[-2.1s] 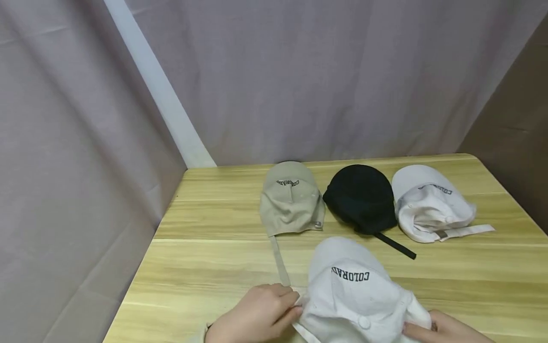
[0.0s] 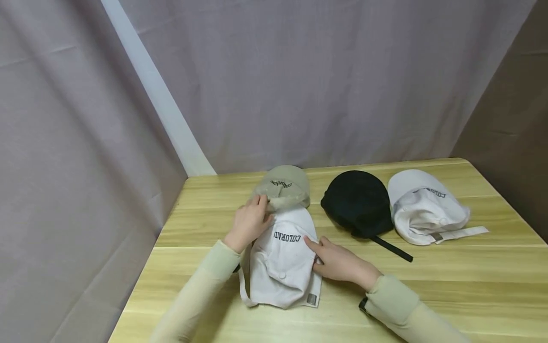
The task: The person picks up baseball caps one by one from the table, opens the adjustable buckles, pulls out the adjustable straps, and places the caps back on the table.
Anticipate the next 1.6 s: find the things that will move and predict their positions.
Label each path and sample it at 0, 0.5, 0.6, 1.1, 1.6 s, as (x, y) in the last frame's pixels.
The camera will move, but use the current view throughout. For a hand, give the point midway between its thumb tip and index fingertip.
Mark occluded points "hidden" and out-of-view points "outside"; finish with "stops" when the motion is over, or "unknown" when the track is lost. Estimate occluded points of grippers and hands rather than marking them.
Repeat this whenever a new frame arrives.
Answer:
left hand: (279, 209) (286, 197) (286, 203) (245, 216) unknown
right hand: (317, 250) (312, 250) (311, 250) (367, 232) unknown

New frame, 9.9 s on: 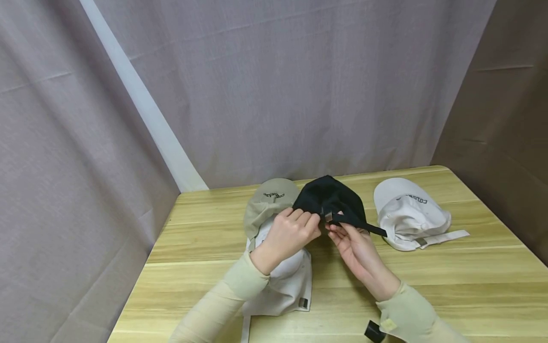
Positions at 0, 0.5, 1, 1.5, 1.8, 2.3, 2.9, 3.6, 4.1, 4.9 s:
left hand: (322, 222) (321, 222) (321, 225) (320, 226) (307, 221) (304, 222) (320, 222) (314, 222) (313, 223) (323, 226)
right hand: (347, 216) (347, 217) (347, 218) (348, 217) (362, 212) (367, 210) (359, 213) stops

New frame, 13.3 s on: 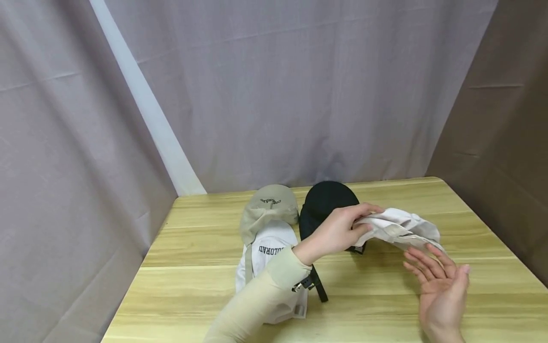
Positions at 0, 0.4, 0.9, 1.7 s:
left hand: (386, 218) (383, 224) (385, 227) (373, 218)
right hand: (446, 252) (432, 245) (423, 245) (419, 229)

